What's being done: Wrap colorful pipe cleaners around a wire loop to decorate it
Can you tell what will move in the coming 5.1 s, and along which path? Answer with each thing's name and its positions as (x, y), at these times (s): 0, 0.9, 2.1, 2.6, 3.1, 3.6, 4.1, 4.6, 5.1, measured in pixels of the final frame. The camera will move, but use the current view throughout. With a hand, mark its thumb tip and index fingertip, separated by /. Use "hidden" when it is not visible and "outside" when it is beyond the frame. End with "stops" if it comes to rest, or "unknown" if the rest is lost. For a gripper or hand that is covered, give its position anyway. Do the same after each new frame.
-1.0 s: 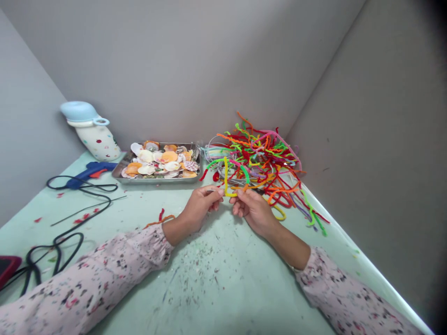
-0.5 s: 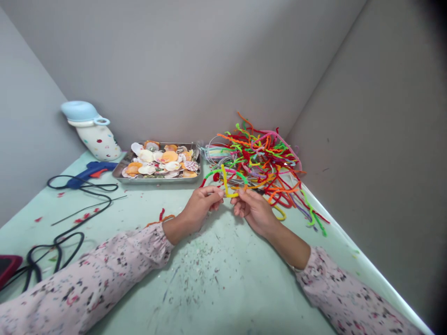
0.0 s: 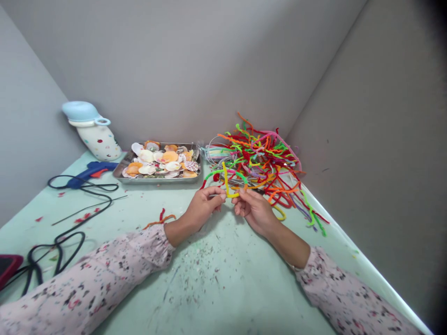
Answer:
yellow pipe cleaner: (227, 190) (227, 191) (227, 195) (227, 194) (227, 200) (228, 198) (225, 204) (226, 205) (228, 207)
left hand: (227, 196)/(227, 198) (230, 199)/(229, 202) (229, 200)/(229, 202) (230, 200)/(230, 200) (227, 200)/(229, 200) (229, 201)/(231, 200) (229, 193)/(224, 203) (232, 197)/(223, 207) (233, 198)/(225, 208)

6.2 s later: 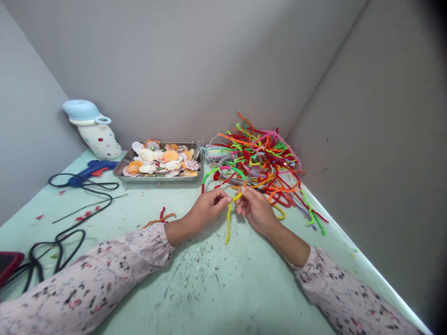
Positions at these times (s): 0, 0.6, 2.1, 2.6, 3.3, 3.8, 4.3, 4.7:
yellow pipe cleaner: (230, 207) (229, 207) (229, 206) (230, 204) (232, 200) (233, 200) stops

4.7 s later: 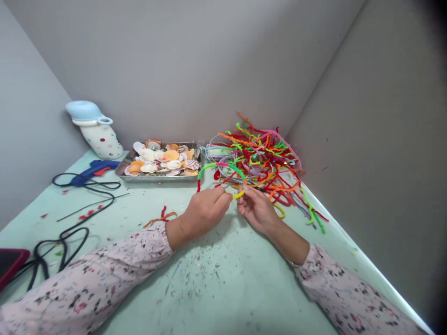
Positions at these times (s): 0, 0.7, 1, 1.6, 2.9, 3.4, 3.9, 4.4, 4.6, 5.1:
wire loop wrapped in colorful pipe cleaners: (222, 180) (238, 164) (231, 168) (230, 169) (225, 175) (225, 176) (225, 179) stops
yellow pipe cleaner: (235, 196) (231, 184) (228, 189) (226, 189) (226, 186) (226, 187) (227, 188) stops
left hand: (228, 201)/(227, 202) (226, 193)/(222, 189) (229, 193)/(229, 195) (226, 190)/(226, 198) (225, 192)/(224, 199) (226, 193)/(225, 200) stops

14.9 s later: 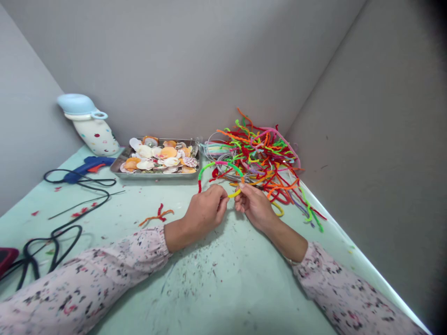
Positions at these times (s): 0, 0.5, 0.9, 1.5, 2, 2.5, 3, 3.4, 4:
wire loop wrapped in colorful pipe cleaners: (221, 179) (221, 180) (221, 178) (220, 178) (221, 180) (222, 176) (235, 164) (232, 165) (228, 168)
yellow pipe cleaner: (233, 195) (233, 196) (234, 196) (234, 196) (235, 195) (234, 194) (231, 182) (229, 184) (227, 187)
left hand: (225, 200)/(226, 200) (225, 201)/(226, 201) (226, 199)/(226, 202) (225, 200)/(224, 204) (226, 200)/(225, 202) (225, 198)/(226, 197) (224, 195)/(220, 181) (229, 193)/(228, 195) (226, 189)/(226, 195)
right hand: (240, 184)/(237, 191) (241, 183)/(238, 191) (241, 184)/(238, 192) (241, 184)/(238, 193) (241, 184)/(239, 192) (241, 184)/(239, 190) (251, 179)/(247, 185) (246, 181)/(241, 185) (242, 182)/(238, 188)

